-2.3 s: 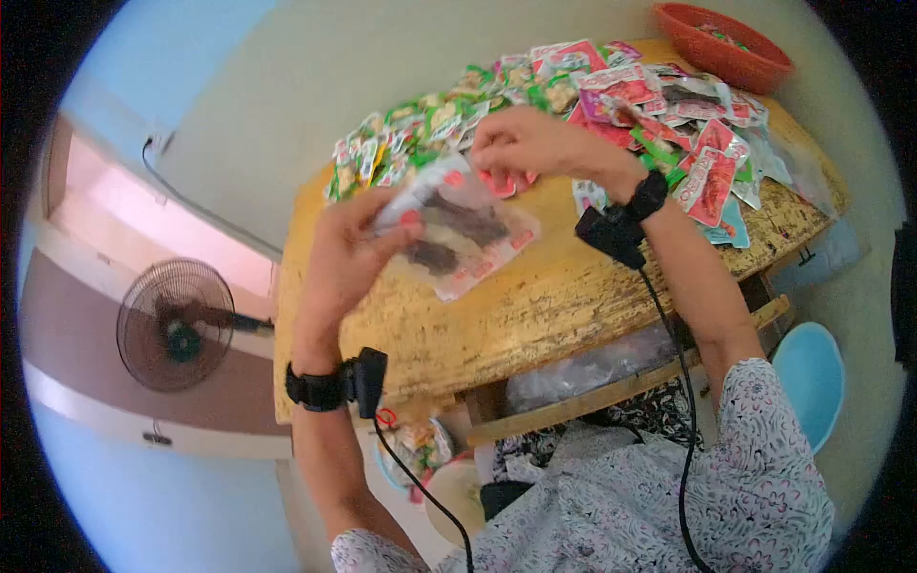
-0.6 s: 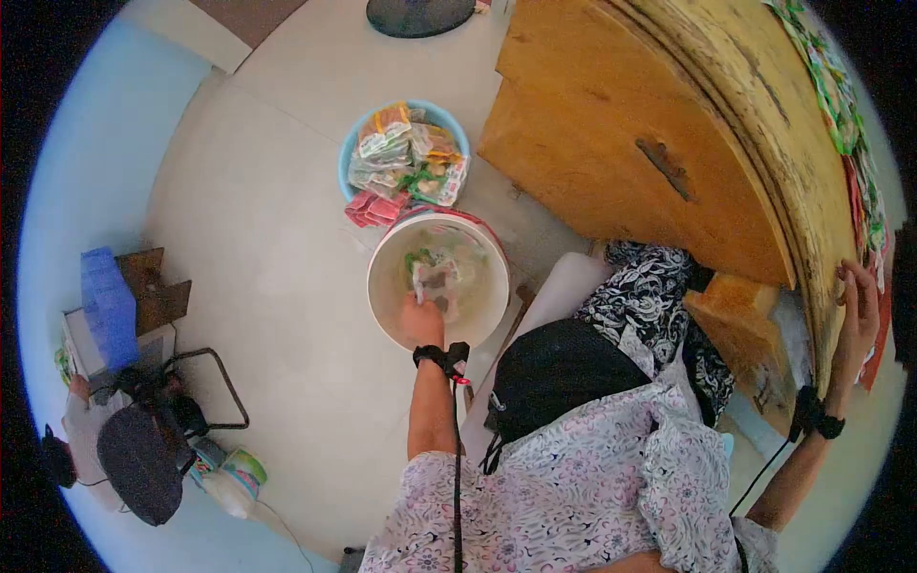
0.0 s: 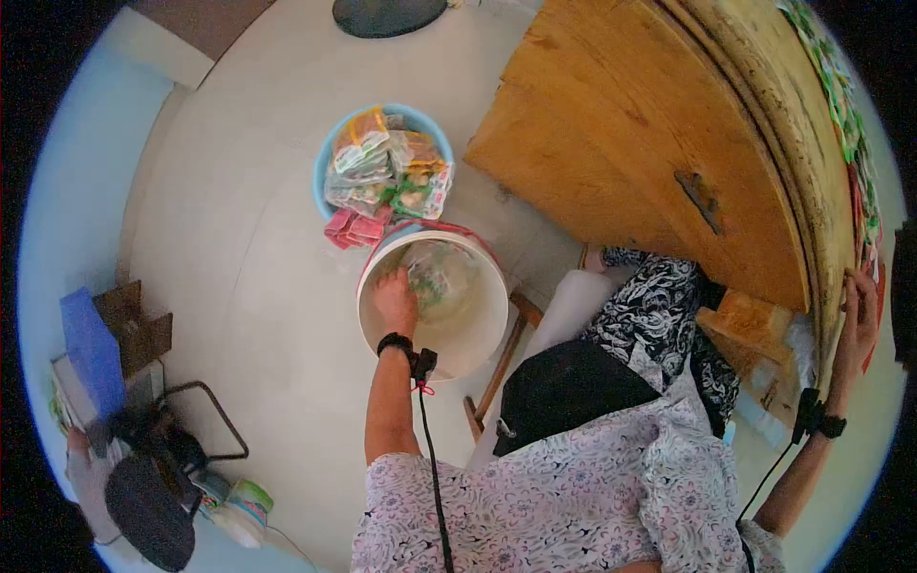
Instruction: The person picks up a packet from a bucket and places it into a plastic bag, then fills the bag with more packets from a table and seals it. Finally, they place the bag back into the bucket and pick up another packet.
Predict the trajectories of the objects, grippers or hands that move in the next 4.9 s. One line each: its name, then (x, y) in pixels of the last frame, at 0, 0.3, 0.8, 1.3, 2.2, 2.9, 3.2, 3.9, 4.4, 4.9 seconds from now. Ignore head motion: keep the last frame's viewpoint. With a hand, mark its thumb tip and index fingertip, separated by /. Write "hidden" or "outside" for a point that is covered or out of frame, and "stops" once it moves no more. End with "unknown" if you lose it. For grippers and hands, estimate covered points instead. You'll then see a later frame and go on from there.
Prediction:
clear bag of dark snack packets: (403, 272) (402, 265) (408, 272) hidden hidden hidden hidden hidden (463, 298) (463, 298)
clear zip bag: hidden hidden hidden hidden hidden (806, 382) (833, 392) (874, 382) (887, 323) (860, 271)
left hand: (403, 286)/(404, 270) (399, 277)/(401, 265) (425, 298)/(420, 277) (466, 257)/(468, 240) (827, 384)/(841, 383) (801, 391)/(803, 387) (849, 380)/(848, 376) (874, 382)/(882, 358) unknown
right hand: (852, 287)/(852, 273) (851, 290)/(854, 273) (849, 294)/(850, 279) (834, 296)/(838, 282) (853, 388)/(856, 378) (826, 398)/(828, 391) (828, 405)/(831, 396) unknown

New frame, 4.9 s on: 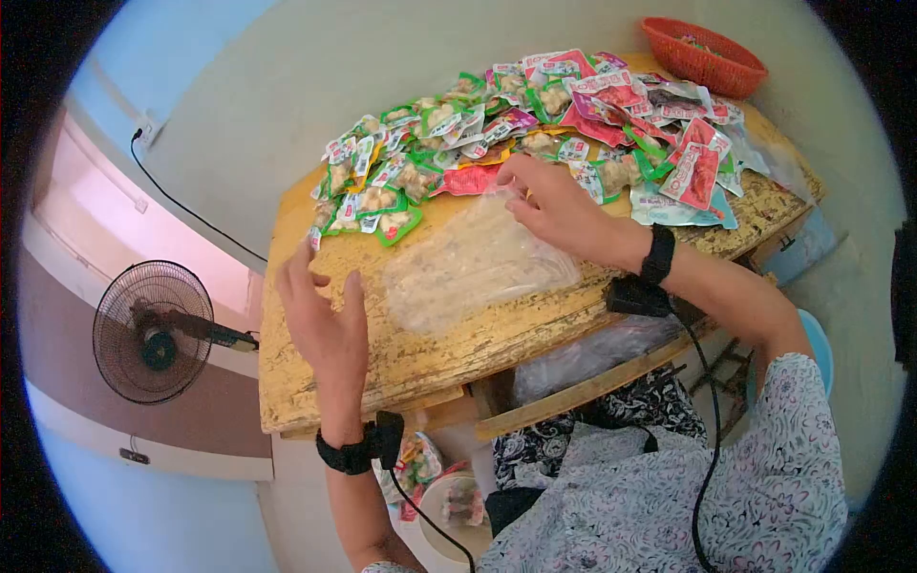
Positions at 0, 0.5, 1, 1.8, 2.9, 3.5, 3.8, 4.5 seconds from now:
clear zip bag: (477, 265) (482, 257) (455, 246) (451, 243) (432, 260) (440, 242) (434, 230) (437, 235)
red and white snack packet: (467, 180) (467, 180) (467, 180) (467, 180) (474, 164) (537, 162) (542, 195) (459, 226)
left hand: (350, 272)/(320, 246) (504, 283)/(494, 263) (511, 249)/(491, 244) (514, 240)/(491, 247) (479, 241)/(471, 249) (478, 226)/(474, 233) (470, 214)/(468, 220) (492, 224)/(492, 221)
right hand: (512, 196)/(505, 178) (538, 210)/(523, 190) (519, 216)/(509, 197) (510, 209)/(504, 202) (494, 151)/(505, 147) (577, 141)/(584, 156) (577, 171)/(586, 178) (507, 208)/(494, 198)

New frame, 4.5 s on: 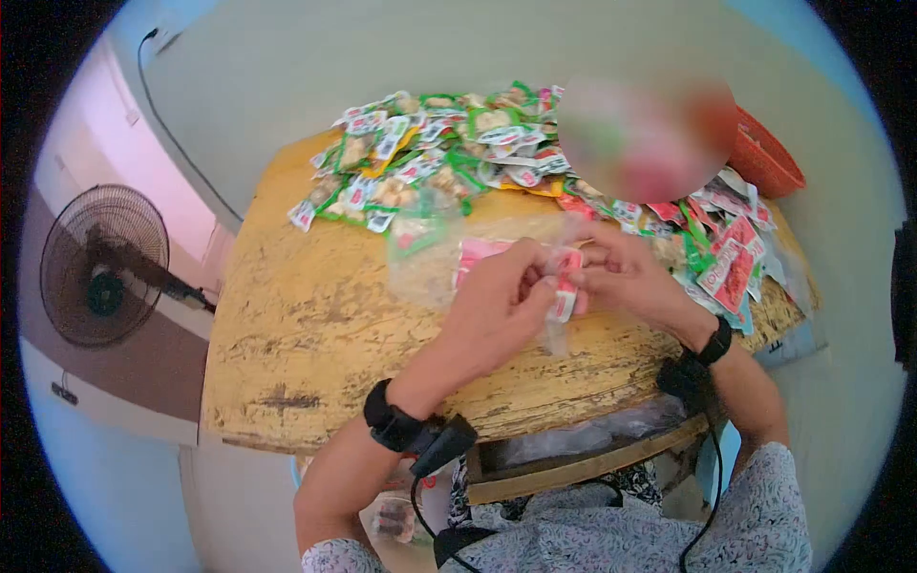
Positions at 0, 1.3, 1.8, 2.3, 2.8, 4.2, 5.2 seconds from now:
clear zip bag: (480, 272) (458, 297) (448, 299) (459, 300) (464, 298) (460, 300) (456, 295)
red and white snack packet: (519, 275) (425, 315) stops
red and white snack packet: (576, 206) (576, 206) (566, 209) (616, 302) (614, 300) (612, 303) (631, 261)
left hand: (553, 281)/(552, 277) (519, 288)/(518, 271) (512, 283)/(513, 269) (516, 291)/(518, 278) (522, 293)/(520, 278) (530, 302)/(520, 296) (530, 285)/(519, 285)
right hand: (571, 266)/(555, 248) (600, 251)/(592, 224) (600, 231)/(589, 215) (672, 353)/(659, 340) (649, 334)/(668, 300) (652, 316)/(648, 321) (671, 247)/(666, 229)

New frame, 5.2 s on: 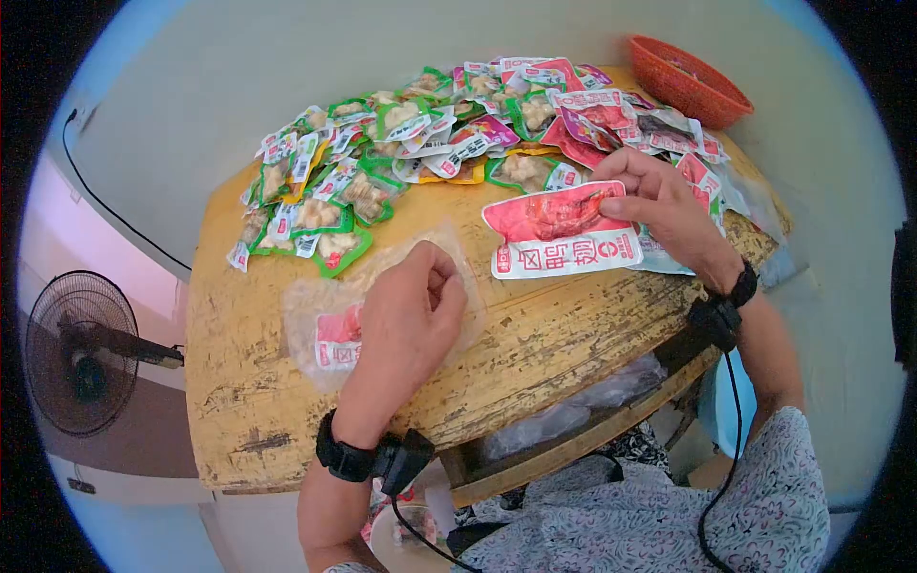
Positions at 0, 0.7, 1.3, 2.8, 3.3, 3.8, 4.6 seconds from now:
clear zip bag: (381, 308) (378, 306) (401, 303) (423, 292) (428, 319) (435, 330) (446, 324)
red and white snack packet: (562, 229) (522, 228) (413, 264) (407, 305) stops
left hand: (455, 280)/(444, 283) (451, 268)/(440, 266) (475, 277)/(467, 262) (389, 320)/(367, 295) (415, 328)/(385, 304) (473, 395)/(466, 341) (446, 405)/(447, 348)
right hand: (604, 204)/(596, 185) (568, 197)/(557, 174) (475, 241)/(464, 219) (494, 283)/(473, 274) (520, 335)/(512, 318) (550, 389)/(542, 373) (614, 326)/(598, 313)

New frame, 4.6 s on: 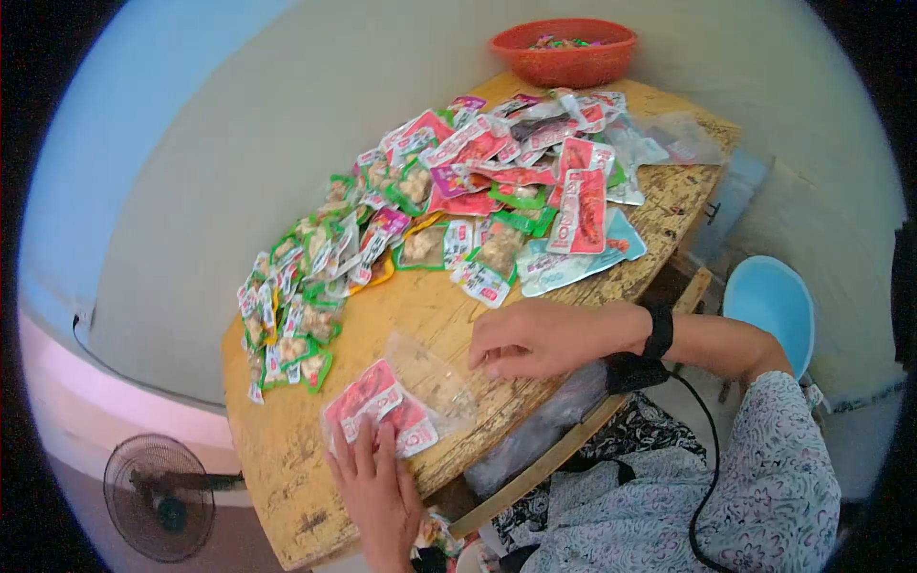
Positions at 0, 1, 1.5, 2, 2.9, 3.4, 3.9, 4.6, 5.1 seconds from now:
clear zip bag: (401, 401) (391, 407) (391, 407) (391, 407) (390, 407) (381, 416) stops
red and white snack packet: (579, 211) (591, 221) (459, 367) (462, 445) (479, 344) (432, 398) (372, 451) (357, 451) (357, 451)
left hand: (399, 468)/(385, 428) (387, 473)/(345, 453) (445, 452)/(376, 415) (458, 470)/(433, 447) (443, 415)/(432, 419) (432, 416)/(425, 421) (424, 433)/(412, 433) (406, 445)/(404, 445) (408, 445)/(409, 447)
right hand: (495, 376)/(483, 366) (590, 208)/(589, 143) (487, 347)/(477, 305) (508, 402)/(500, 387) (522, 313)/(533, 313) (467, 368)/(479, 367) (413, 413)/(409, 414) (432, 421)/(429, 412) (580, 191)/(580, 172)

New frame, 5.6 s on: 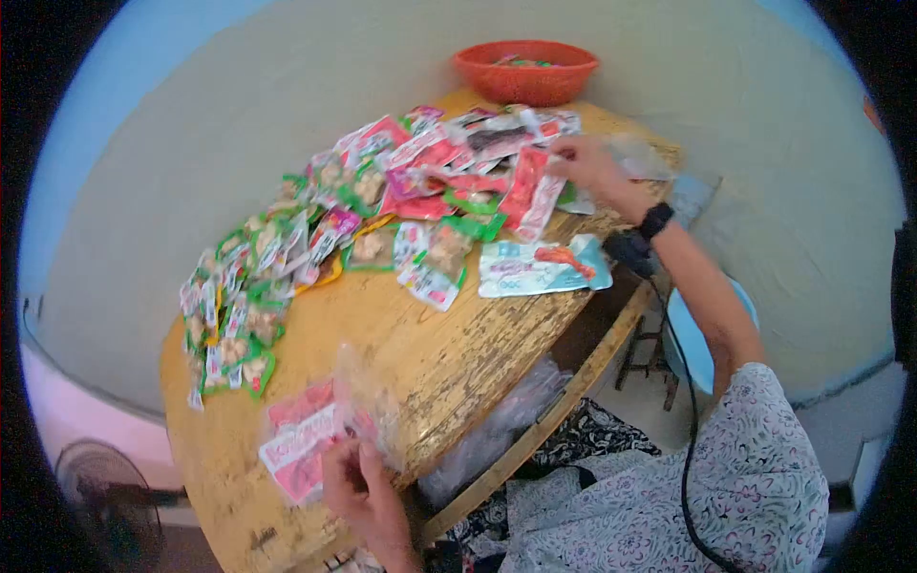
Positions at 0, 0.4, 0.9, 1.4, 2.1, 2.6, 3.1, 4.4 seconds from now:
clear zip bag: (330, 430) (327, 426) (327, 426) (327, 426) (330, 423) (329, 422) (356, 416) (368, 398)
red and white snack packet: (533, 193) (485, 244) (381, 436) (418, 329) (418, 364) (370, 375) (329, 405) (324, 389)
left hand: (368, 448)/(366, 448) (401, 459)/(359, 446) (364, 466)/(365, 458) (362, 435)/(310, 427) (372, 421)/(362, 418) (383, 408)/(375, 403) (387, 427)/(361, 406) (343, 471)/(330, 428)
right hand: (548, 170)/(551, 157) (511, 189)/(495, 172) (411, 424)/(366, 353) (473, 321)/(466, 286) (461, 339)/(452, 313) (406, 359)/(400, 331) (381, 380)/(370, 374) (477, 188)/(467, 174)

